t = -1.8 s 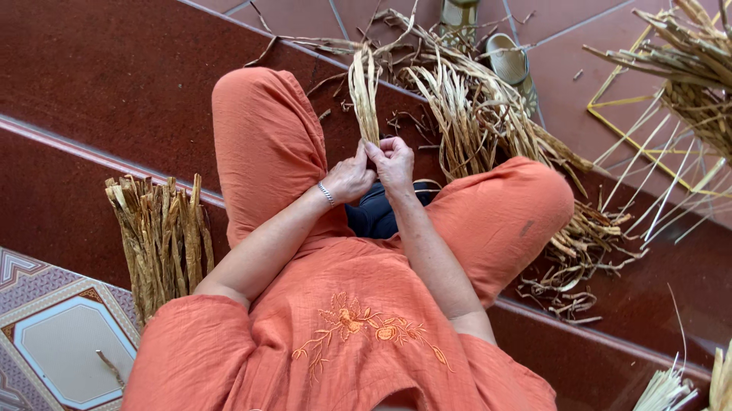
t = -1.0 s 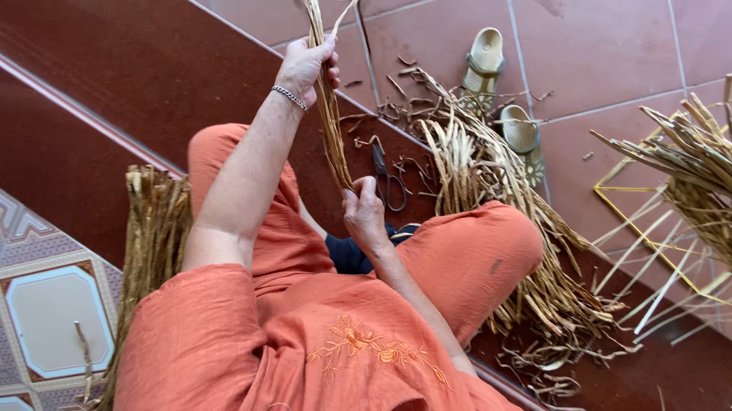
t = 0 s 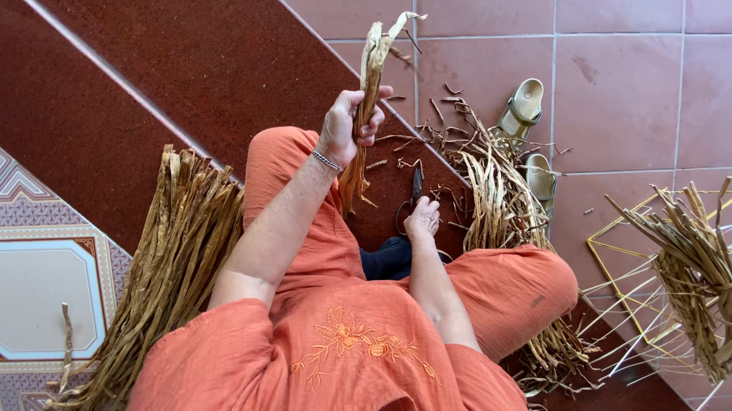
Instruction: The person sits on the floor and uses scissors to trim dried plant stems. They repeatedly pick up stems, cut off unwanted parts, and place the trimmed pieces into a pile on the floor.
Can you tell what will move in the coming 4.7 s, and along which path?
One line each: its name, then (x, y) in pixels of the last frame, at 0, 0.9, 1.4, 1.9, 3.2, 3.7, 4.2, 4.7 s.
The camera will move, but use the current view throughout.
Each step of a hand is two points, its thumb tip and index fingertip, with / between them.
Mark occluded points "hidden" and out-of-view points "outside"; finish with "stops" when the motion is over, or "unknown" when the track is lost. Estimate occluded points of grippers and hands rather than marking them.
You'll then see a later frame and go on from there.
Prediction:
small bunch of dried stems: (365, 114) (375, 145) (375, 146) (367, 153) (328, 176) (306, 189) (265, 196) (244, 216)
black metal scissors: (415, 196) (392, 187) (385, 186) (394, 185) (386, 183) (383, 170) (384, 173) (380, 175)
left hand: (357, 92)/(389, 90) (359, 131)/(388, 110) (365, 151)/(373, 111) (378, 156)/(384, 139) (340, 164)/(358, 171) (318, 190)/(331, 200) (278, 200)/(291, 215) (255, 231)/(263, 244)
right hand: (409, 213)/(420, 196) (380, 200)/(392, 171) (373, 204)/(394, 176) (391, 203)/(384, 184) (409, 197)/(375, 184) (419, 185)/(370, 174) (413, 196)/(375, 176) (414, 200)/(365, 179)

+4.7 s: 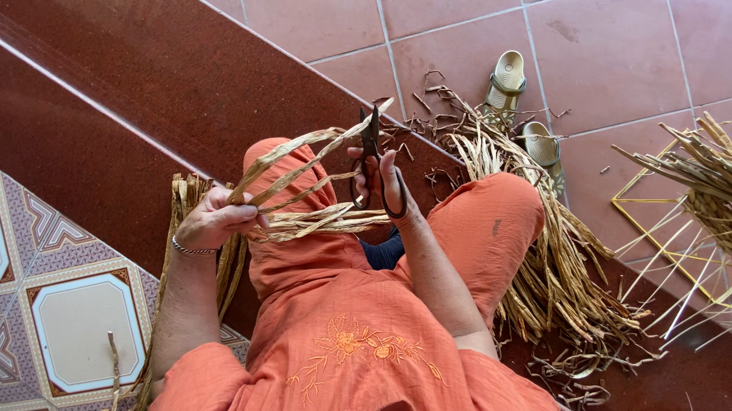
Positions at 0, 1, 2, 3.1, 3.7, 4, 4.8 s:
small bunch of dried stems: (238, 196) (202, 188) (220, 212) (189, 156) (156, 276) (172, 290) hidden
black metal scissors: (372, 154) (359, 181) (355, 175) (418, 150) (412, 141) (404, 146) (404, 166)
large bundle of long dried stems: (177, 280) (177, 280) (177, 280) (177, 280) (177, 280) (177, 280) (73, 301)
left hand: (250, 210)/(260, 222) (208, 202)/(225, 210) (225, 230)/(239, 225) (169, 117)/(190, 116) (72, 317)/(93, 299) (112, 315)/(138, 308) (262, 229)/(192, 188)
right hand: (394, 154)/(350, 151) (368, 167)/(344, 180) (371, 162)/(333, 177) (418, 127)/(404, 141) (399, 145)/(413, 142) (397, 161)/(413, 144) (390, 151)/(403, 141)

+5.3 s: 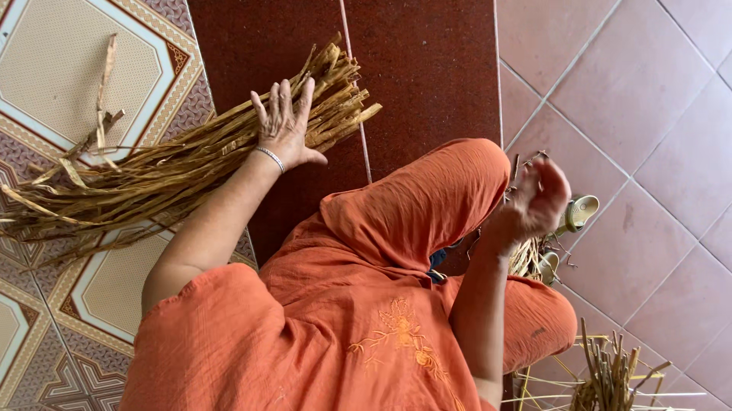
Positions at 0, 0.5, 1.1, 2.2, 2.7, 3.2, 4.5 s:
large bundle of long dried stems: (200, 162) (164, 135) (158, 110) (178, 102) (216, 76) hidden (305, 188)
left hand: (322, 161)/(305, 76) (310, 146)/(317, 81) (324, 158)/(327, 81) (311, 141)/(331, 74) (272, 97)/(291, 42) unknown
right hand: (532, 169)/(541, 163) (403, 32)/(395, 42) (374, 35)/(367, 40) (373, 54)/(371, 55) (364, 104)/(366, 86) (504, 370)/(507, 365) (481, 350)/(479, 357)

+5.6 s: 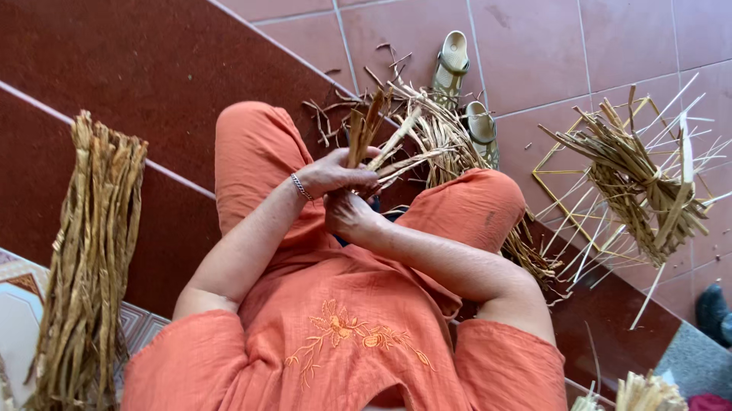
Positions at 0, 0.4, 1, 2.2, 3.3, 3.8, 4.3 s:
small bunch of dried stems: (359, 154) (343, 154) (328, 150) (337, 137) (347, 138) (353, 144) (345, 147)
left hand: (373, 175)/(384, 158) (360, 165)/(364, 161) (340, 144)/(348, 136) (347, 139)/(356, 136) (354, 147)/(359, 138) (354, 151)/(364, 152) (351, 142)/(360, 149)
right hand: (339, 219)/(339, 212) (339, 220)/(334, 212) (352, 173)/(335, 158) (355, 123)/(355, 85) (363, 107)/(355, 107) (370, 100)/(362, 99) (345, 113)/(344, 112)

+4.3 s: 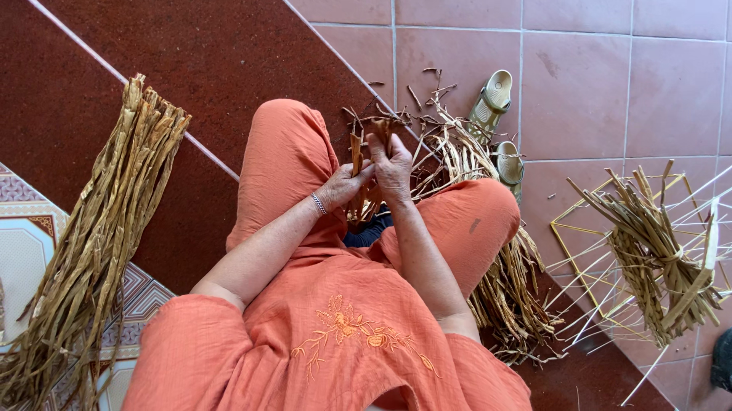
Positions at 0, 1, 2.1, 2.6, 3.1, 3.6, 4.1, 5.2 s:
black metal scissors: hidden hidden (389, 178) (389, 178) (389, 178) (389, 178) (389, 178) (379, 162)
small bunch of dried stems: (368, 169) (371, 167) (322, 145) (197, 154) (208, 204) (239, 198) (237, 191) (227, 189)
left hand: (376, 165)/(383, 174) (375, 163)/(378, 173) (309, 110)/(325, 117) (13, 124)/(53, 105) (53, 226)/(80, 218) (254, 219)/(245, 208) (341, 144)/(345, 132) (337, 115)/(340, 112)
right hand: (377, 137)/(375, 135) (371, 146)/(372, 143) (326, 180)/(334, 147) (360, 156)/(362, 152) (362, 163)/(360, 153) (362, 156)/(370, 148) (394, 110)/(406, 96) (377, 157)/(385, 151)

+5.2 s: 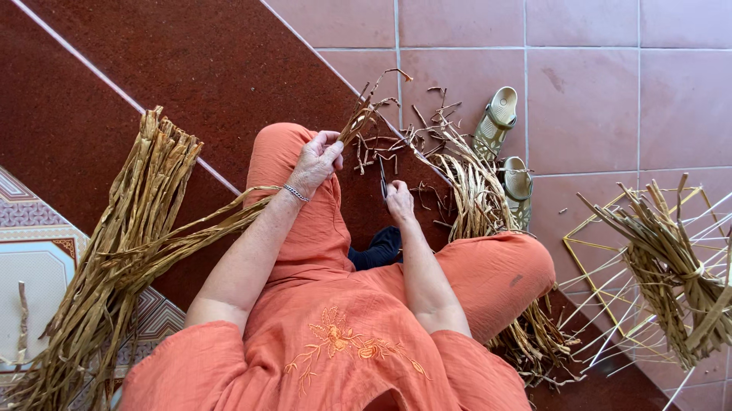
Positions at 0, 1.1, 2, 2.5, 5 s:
black metal scissors: (384, 185) (389, 183) (383, 182) (424, 177) (369, 170)
small bunch of dried stems: (234, 217) (231, 213) (229, 214) (223, 218) outside
left hand: (341, 142)/(345, 139) (353, 160)/(355, 150) (349, 161)/(352, 151) (337, 150)/(339, 141) outside
right hand: (383, 180)/(391, 174) (372, 185)/(390, 162) (368, 183)/(383, 164) (430, 168)/(406, 163) (357, 119)/(362, 112)

